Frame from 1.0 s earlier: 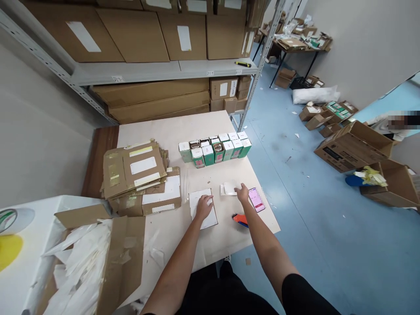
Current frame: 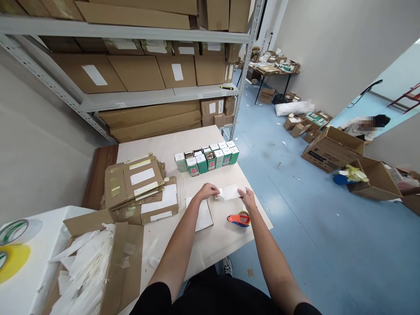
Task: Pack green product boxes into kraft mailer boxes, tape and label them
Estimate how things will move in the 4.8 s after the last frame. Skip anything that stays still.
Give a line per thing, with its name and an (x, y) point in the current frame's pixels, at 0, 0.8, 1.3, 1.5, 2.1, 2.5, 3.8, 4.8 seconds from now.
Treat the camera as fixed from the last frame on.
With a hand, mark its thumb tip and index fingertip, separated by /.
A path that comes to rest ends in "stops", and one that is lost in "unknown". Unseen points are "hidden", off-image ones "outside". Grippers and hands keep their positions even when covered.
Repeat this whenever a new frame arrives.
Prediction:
white adhesive label: (229, 192) (207, 207) (194, 215) (196, 218) (195, 222) (199, 228) (190, 260) outside
left hand: (219, 193)/(217, 193) (206, 213)/(203, 214) (198, 227)/(196, 220) (202, 231)/(199, 224) (200, 237)/(197, 228) (204, 233)/(190, 220) (187, 281)/(189, 270) unknown
right hand: (242, 188)/(241, 189) (212, 203)/(211, 196) (214, 226)/(212, 224) (217, 229)/(215, 228) (216, 236)/(215, 235) (214, 240)/(214, 238) (194, 274)/(196, 262) outside

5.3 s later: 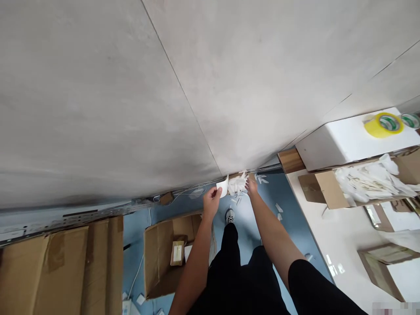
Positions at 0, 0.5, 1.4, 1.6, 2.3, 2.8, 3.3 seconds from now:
small taped kraft mailer box: (395, 273) (395, 273) (395, 273) (395, 273) (406, 263) (406, 251) (399, 256)
white adhesive label: (222, 187) (278, 183) outside outside outside outside outside
left hand: (221, 188)/(223, 192) (278, 194)/(277, 195) outside outside (396, 287)/(399, 260) (392, 260)/(387, 234) (392, 253)/(381, 239)
right hand: (246, 175)/(247, 179) (291, 196)/(282, 199) outside outside outside outside outside

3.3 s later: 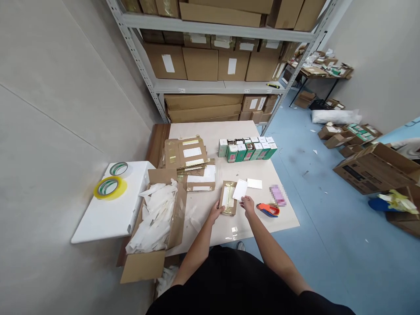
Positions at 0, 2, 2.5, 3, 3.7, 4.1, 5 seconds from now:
small taped kraft mailer box: (228, 198) (229, 201) (229, 201) (229, 200) (224, 198) (213, 201) (202, 203)
white adhesive label: (240, 190) (227, 197) (227, 196) (227, 196) (223, 196) hidden hidden
left hand: (226, 203)/(222, 196) (219, 202)/(220, 206) (219, 203)/(220, 206) (220, 201)/(219, 200) (221, 201)/(219, 191) (214, 214)/(203, 203) (224, 240)/(202, 226)

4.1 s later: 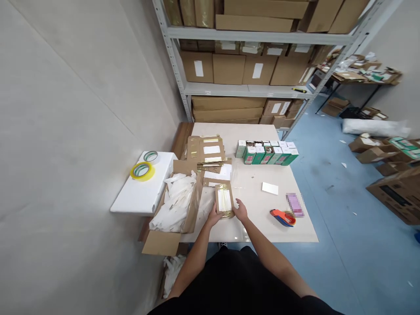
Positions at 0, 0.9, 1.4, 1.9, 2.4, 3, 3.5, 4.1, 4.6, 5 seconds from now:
small taped kraft mailer box: (224, 200) (212, 198) (181, 263) outside outside outside outside hidden hidden hidden
orange and blue tape dispenser: (283, 218) (283, 218) (283, 218) (283, 218) (283, 218) (283, 218) (283, 218) (283, 218) (283, 218) (277, 211)
left hand: (226, 210)/(216, 199) (235, 235)/(214, 218) outside outside unknown
right hand: (234, 207)/(234, 200) (245, 220)/(236, 204) outside/(199, 311) outside unknown

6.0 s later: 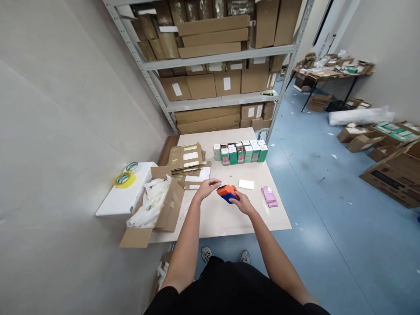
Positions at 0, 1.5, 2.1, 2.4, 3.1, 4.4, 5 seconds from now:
orange and blue tape dispenser: (228, 192) (185, 179) (129, 197) (122, 203) (116, 199) stops
left hand: (221, 185)/(221, 182) (143, 187)/(135, 175) (66, 224)/(53, 221) (64, 234)/(54, 230) (157, 178)/(157, 171) (225, 157)/(224, 151) (220, 161)/(220, 155)
right hand: (230, 199)/(231, 198) (179, 184)/(185, 185) (126, 203)/(130, 200) (120, 208)/(123, 204) (181, 180)/(183, 172) (229, 156)/(230, 151) (222, 159)/(222, 153)

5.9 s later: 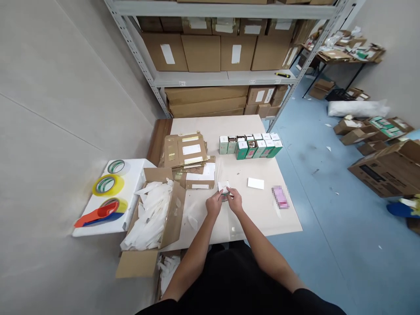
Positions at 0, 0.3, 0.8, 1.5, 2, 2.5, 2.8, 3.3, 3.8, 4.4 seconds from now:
green and white product box: (224, 191) (223, 200) (223, 202) (221, 198) (223, 201) (221, 200) (221, 200) (222, 200) (222, 208) (221, 230)
left hand: (221, 196)/(223, 190) (219, 207)/(222, 201) (220, 204)/(222, 197) (217, 190)/(216, 190) (221, 200)/(222, 191) (218, 201)/(219, 192) (224, 209)/(218, 191) (223, 208)/(219, 193) unknown
right hand: (228, 196)/(225, 188) (227, 207)/(224, 199) (226, 210)/(226, 198) (227, 212)/(226, 198) (228, 210)/(225, 199) (224, 203)/(226, 199) (226, 199)/(229, 196) (223, 200)/(225, 195) (221, 193)/(226, 187) (219, 178)/(231, 173)

